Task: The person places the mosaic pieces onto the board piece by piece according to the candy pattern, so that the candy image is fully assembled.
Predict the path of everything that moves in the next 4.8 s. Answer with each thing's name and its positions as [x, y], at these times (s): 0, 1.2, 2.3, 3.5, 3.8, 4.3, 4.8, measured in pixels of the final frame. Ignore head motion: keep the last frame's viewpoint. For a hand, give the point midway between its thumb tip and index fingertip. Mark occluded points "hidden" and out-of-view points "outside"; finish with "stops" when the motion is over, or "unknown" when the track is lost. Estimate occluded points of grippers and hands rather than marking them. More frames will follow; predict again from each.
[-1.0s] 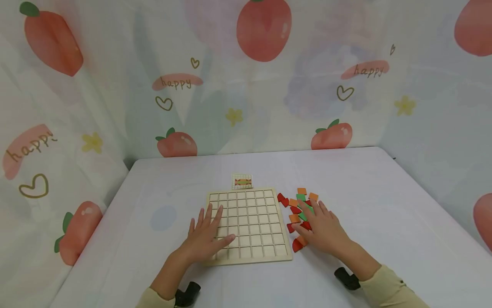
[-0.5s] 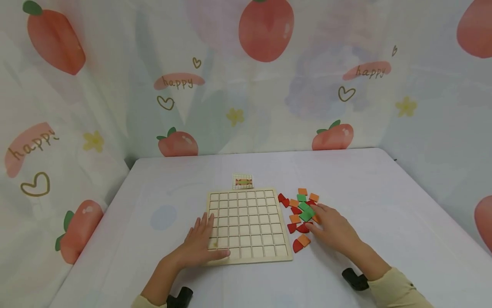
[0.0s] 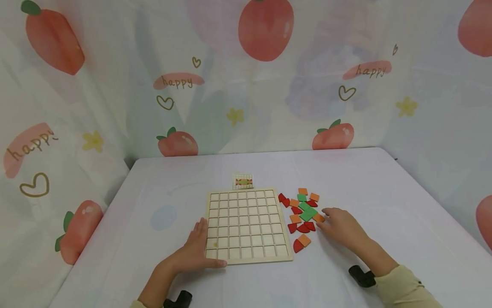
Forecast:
orange square tile: [318, 218] [318, 219] [303, 217] [282, 218] [279, 218] stops
right hand: [327, 219] [325, 221] [308, 221] [290, 220] [287, 221] [284, 220] [283, 220]

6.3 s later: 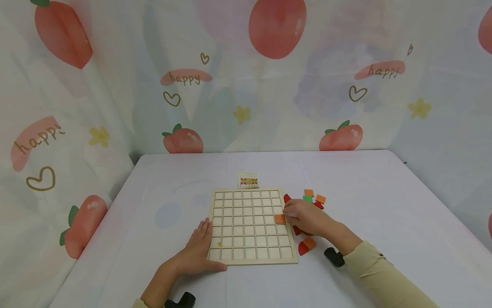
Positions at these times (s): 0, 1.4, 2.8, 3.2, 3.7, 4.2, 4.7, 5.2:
red quarter-circle tile: [287, 198] [287, 198] [287, 200] [290, 198] [288, 200] [283, 204] [279, 208] [278, 210]
right hand: [293, 217] [293, 201] [294, 202] [296, 200] [294, 202] [290, 206] [286, 210] [285, 212]

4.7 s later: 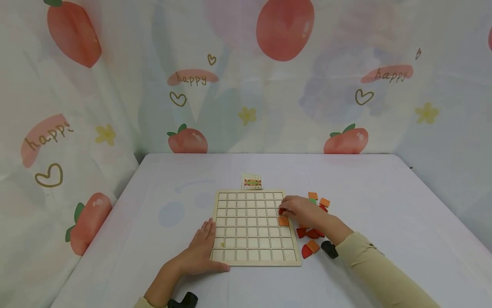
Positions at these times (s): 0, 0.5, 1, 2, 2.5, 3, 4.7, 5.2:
right hand: [289, 213] [288, 214] [289, 215] [288, 214] [289, 213] [291, 212] [302, 232] [305, 234]

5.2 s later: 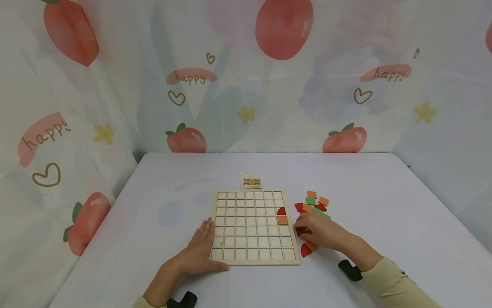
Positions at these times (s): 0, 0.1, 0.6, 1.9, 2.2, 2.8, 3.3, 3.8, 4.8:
red quarter-circle tile: [301, 230] [301, 230] [302, 233] [300, 232] [295, 232] [289, 230] [284, 228] stops
right hand: [304, 233] [304, 233] [305, 235] [303, 235] [299, 236] [291, 233] stops

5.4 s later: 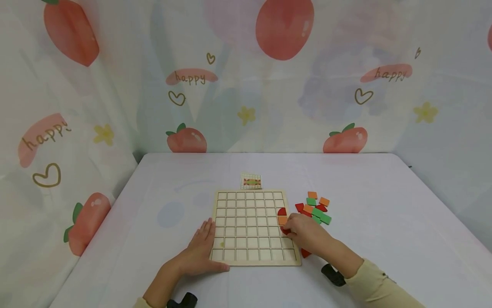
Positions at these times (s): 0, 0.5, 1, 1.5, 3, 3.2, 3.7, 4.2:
right hand: [293, 234] [293, 233] [293, 232] [294, 229] [322, 220] [326, 220] [330, 221] [332, 222]

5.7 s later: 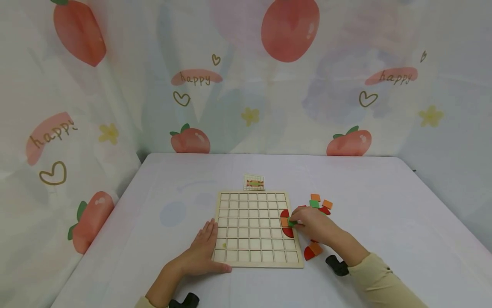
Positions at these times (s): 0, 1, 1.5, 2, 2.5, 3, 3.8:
green square tile: [293, 222] [279, 223] [276, 223] stops
right hand: [300, 226] [288, 225] [285, 226] [284, 227] [283, 225] [283, 227] [302, 221]

